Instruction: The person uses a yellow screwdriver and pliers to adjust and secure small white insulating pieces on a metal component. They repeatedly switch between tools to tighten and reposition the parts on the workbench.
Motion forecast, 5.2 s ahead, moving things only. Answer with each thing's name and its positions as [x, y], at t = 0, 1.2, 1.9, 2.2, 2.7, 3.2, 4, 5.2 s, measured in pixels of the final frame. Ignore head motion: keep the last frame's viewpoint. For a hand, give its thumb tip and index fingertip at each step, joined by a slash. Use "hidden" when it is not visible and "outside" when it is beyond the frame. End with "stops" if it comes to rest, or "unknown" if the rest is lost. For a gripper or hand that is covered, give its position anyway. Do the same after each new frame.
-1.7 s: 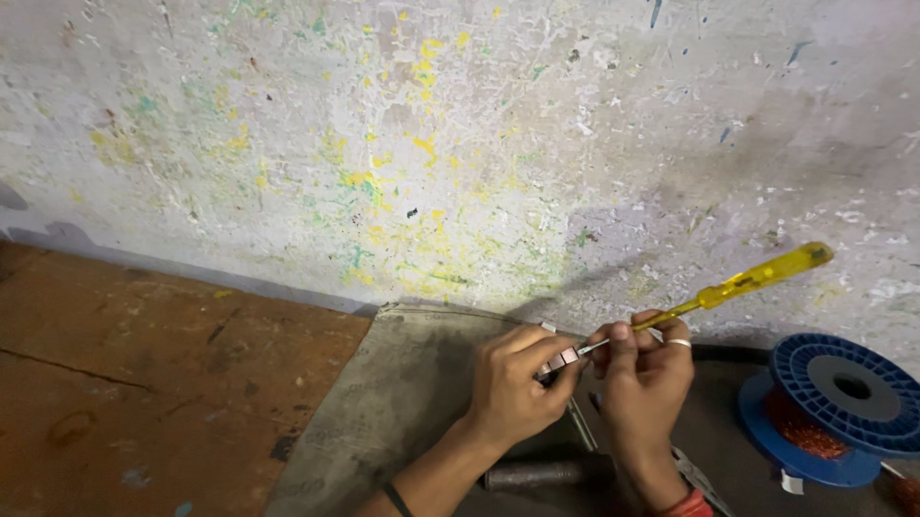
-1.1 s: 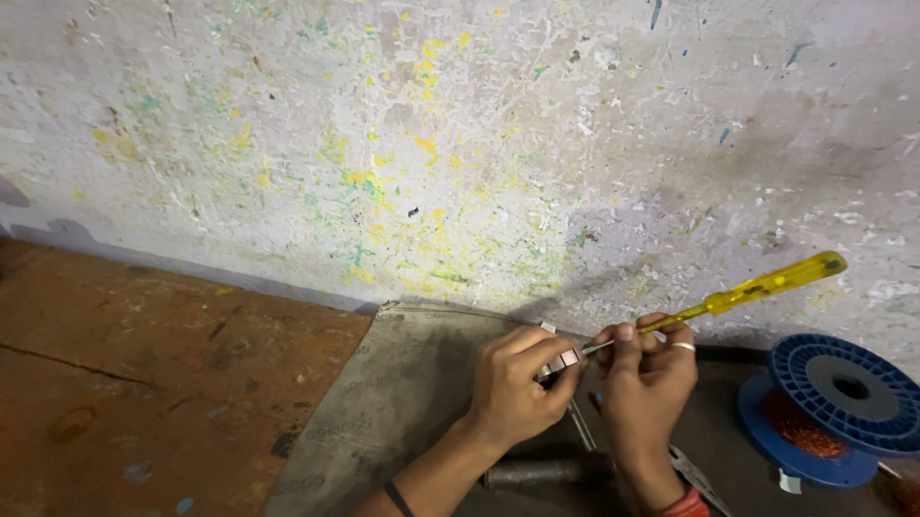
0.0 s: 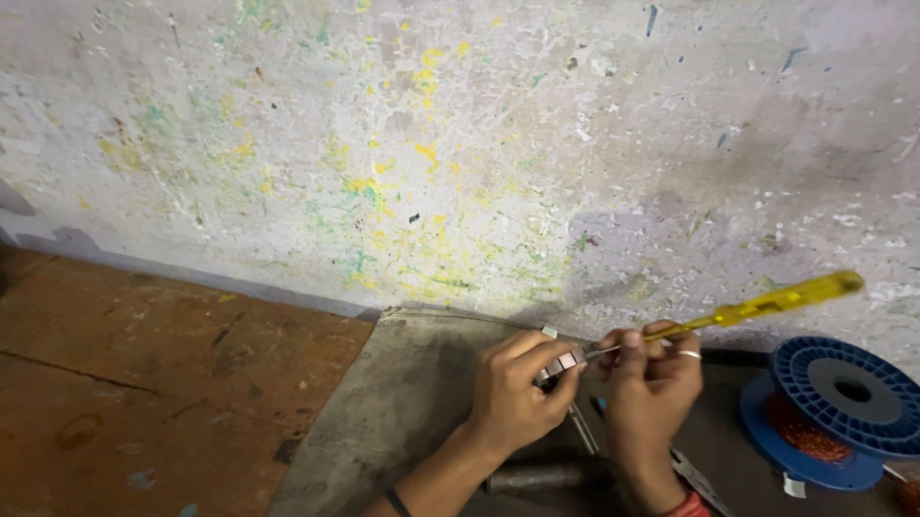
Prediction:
yellow-handled screwdriver: [724, 316] [711, 301] [712, 300] [698, 289] [662, 267] [667, 270] [664, 270] [686, 277]
right hand: [630, 330]/[645, 328] [613, 333]/[615, 332] [614, 332]/[618, 330] [604, 336]/[610, 329] [598, 337]/[602, 330] [598, 335]/[601, 334] [601, 337]/[602, 334] [605, 334]/[609, 331]

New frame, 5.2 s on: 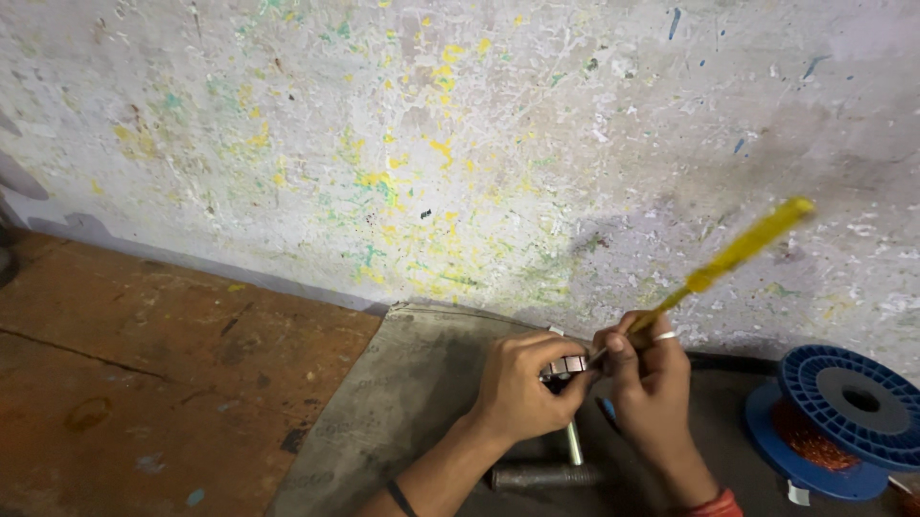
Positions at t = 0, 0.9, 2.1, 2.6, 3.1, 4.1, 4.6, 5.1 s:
yellow-handled screwdriver: [697, 281] [698, 273] [701, 274] [700, 277] [858, 320] [670, 377] stops
blue-handled pliers: [611, 414] [611, 414] [611, 414] [611, 414] [611, 414] [680, 464] [661, 444] [707, 386]
left hand: [589, 373]/[582, 354] [591, 375]/[581, 359] [590, 370]/[580, 353] [590, 371]/[582, 356] [591, 369]/[586, 350] [590, 370]/[589, 356] [566, 358]/[583, 353] [581, 369]/[578, 355]
right hand: [613, 337]/[617, 333] [612, 334]/[615, 330] [607, 333]/[612, 334] [613, 332]/[618, 333] [735, 336]/[734, 326] [638, 439]/[643, 416] [620, 412]/[625, 418] [758, 345]/[734, 329]

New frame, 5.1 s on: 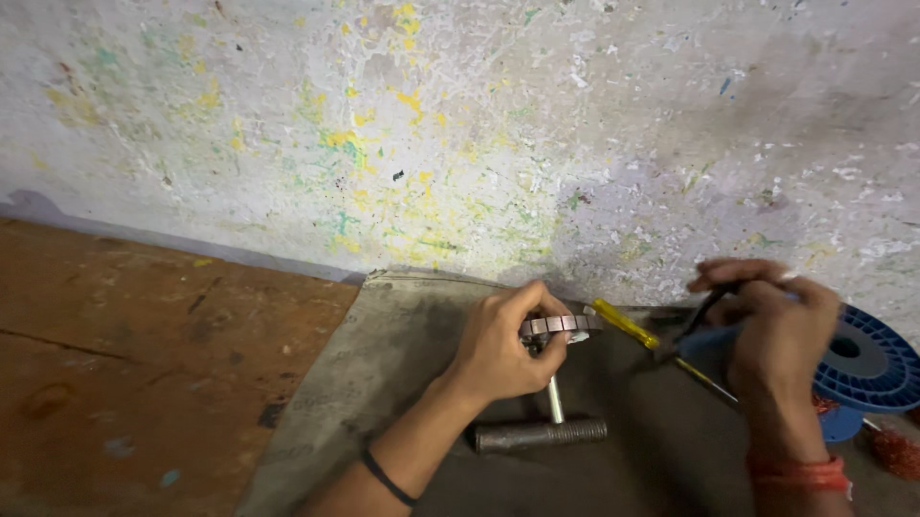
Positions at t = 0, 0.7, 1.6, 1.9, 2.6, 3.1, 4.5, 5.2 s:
round metal stator with shaft and white insulators: [558, 329] [556, 329] [555, 330] [557, 331] [553, 329] [555, 331] [561, 336] [581, 321]
blue-handled pliers: [687, 342] [626, 311] [608, 295] [608, 293] [610, 300] [604, 302] [611, 309] [636, 294]
left hand: [560, 334]/[557, 319] [564, 337]/[553, 319] [569, 339]/[573, 312] [569, 339]/[575, 307] [571, 338]/[569, 309] [575, 340]/[571, 310] [569, 349]/[575, 313] [603, 459]/[618, 275]
right hand: [742, 298]/[717, 283] [721, 355]/[721, 259] [694, 285]/[690, 190] [687, 298]/[678, 212] [707, 291]/[695, 186] [699, 315]/[701, 210] [710, 319]/[711, 220] [737, 277]/[739, 224]

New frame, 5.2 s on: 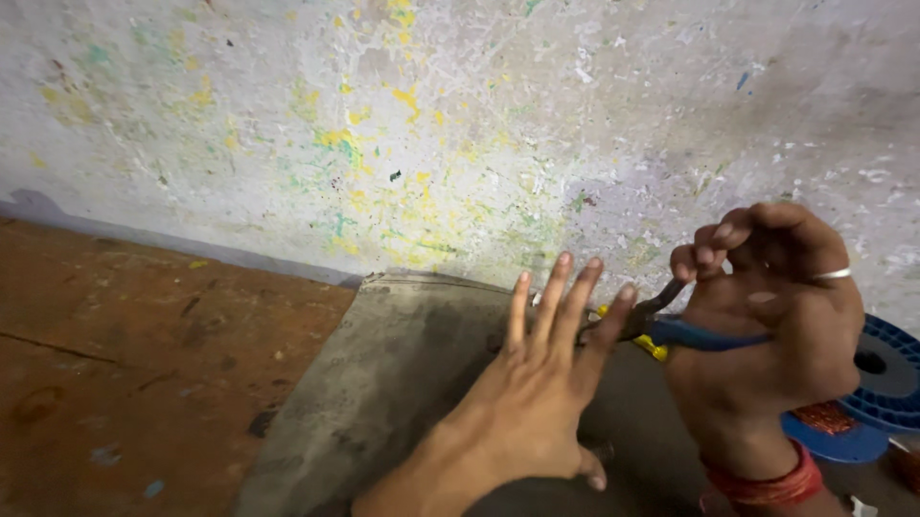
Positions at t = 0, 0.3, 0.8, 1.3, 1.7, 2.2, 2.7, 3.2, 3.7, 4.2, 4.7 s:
round metal stator with shaft and white insulators: [584, 336] [582, 333] [573, 330] [585, 333] [574, 340] [553, 346] [557, 350] [559, 350] [555, 351] stops
blue-handled pliers: [647, 320] [655, 312] [641, 305] [653, 309] [635, 325] [604, 339] [606, 347] [607, 346] [597, 362] [679, 354] [674, 400]
left hand: [604, 485]/[625, 286] [583, 460]/[617, 296] [558, 472]/[599, 298] [552, 423]/[611, 297] [580, 407]/[602, 299] [561, 356]/[573, 330] [582, 364]/[577, 337] [574, 363]/[568, 340] [573, 366]/[578, 338] [576, 363]/[580, 341] [564, 356]/[562, 335]
right hand: [759, 293]/[764, 234] [776, 270]/[780, 217] [766, 264]/[750, 199] [769, 259]/[766, 193] [740, 319]/[744, 228] [701, 340]/[700, 230] [709, 365]/[703, 272] [711, 356]/[747, 240] [694, 405]/[716, 346] [786, 307]/[802, 260] [625, 385]/[625, 353]

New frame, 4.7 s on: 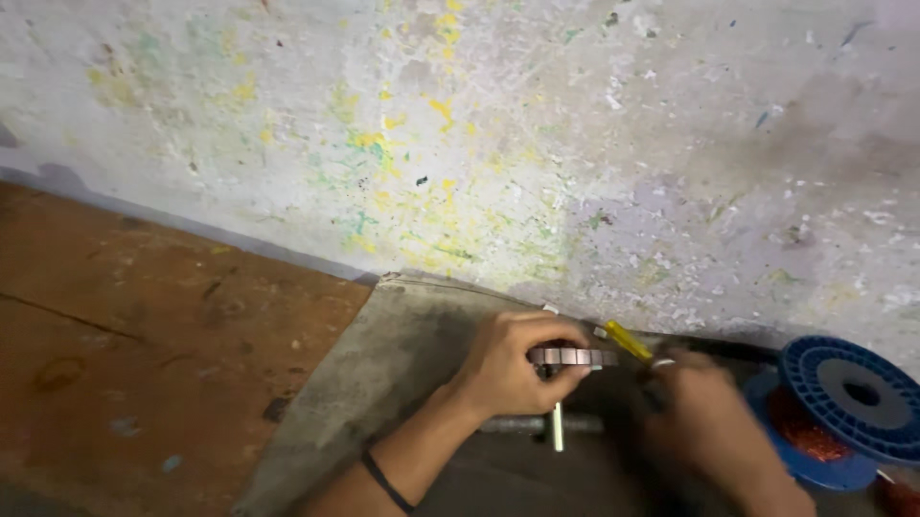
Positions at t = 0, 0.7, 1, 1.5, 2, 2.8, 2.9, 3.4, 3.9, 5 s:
blue-handled pliers: [714, 428] [710, 484] stops
thick dark threaded metal rod: [538, 424] [685, 516] [713, 353] [711, 312] [666, 349] [672, 357] [673, 351] [689, 350] [719, 357] [696, 342]
left hand: [580, 369]/[579, 349] [580, 348]/[571, 330] [586, 354]/[578, 331] [579, 359]/[582, 336] [573, 362]/[588, 336] [576, 364]/[591, 337] [579, 365]/[591, 338] [574, 368]/[589, 336] [577, 365]/[584, 340] [583, 365]/[580, 346]
right hand: [633, 403]/[634, 372] [713, 515]/[683, 488] [742, 412]/[667, 394] [643, 327]/[632, 318] [607, 370]/[612, 347] [606, 360]/[615, 346] [601, 360]/[610, 347] [614, 352]/[619, 343] [629, 347]/[631, 342] [638, 339]/[644, 339]

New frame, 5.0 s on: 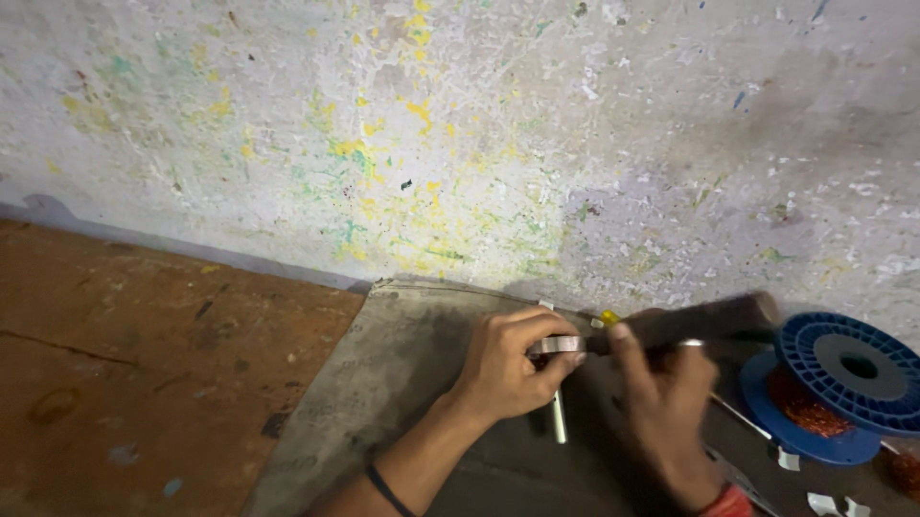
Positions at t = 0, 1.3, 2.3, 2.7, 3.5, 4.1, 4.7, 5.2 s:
round metal stator with shaft and white insulators: [561, 348] [560, 345] [566, 342] [564, 342] [561, 343] [557, 349] [538, 322] [549, 324]
thick dark threaded metal rod: [687, 323] [698, 332] [713, 327] [705, 333] [705, 336] [685, 336] [575, 443] [556, 437]
left hand: [577, 354]/[573, 336] [577, 353]/[576, 331] [580, 349]/[574, 330] [580, 348]/[573, 328] [580, 352]/[574, 332] [573, 356]/[575, 332] [539, 301]/[532, 289] [553, 314]/[542, 297]
right hand: [631, 323]/[637, 323] [625, 323]/[627, 329] [643, 318]/[640, 326] [642, 323]/[642, 327] [632, 327]/[638, 328] [617, 332]/[623, 333] [595, 477]/[594, 450] [591, 467]/[600, 429]

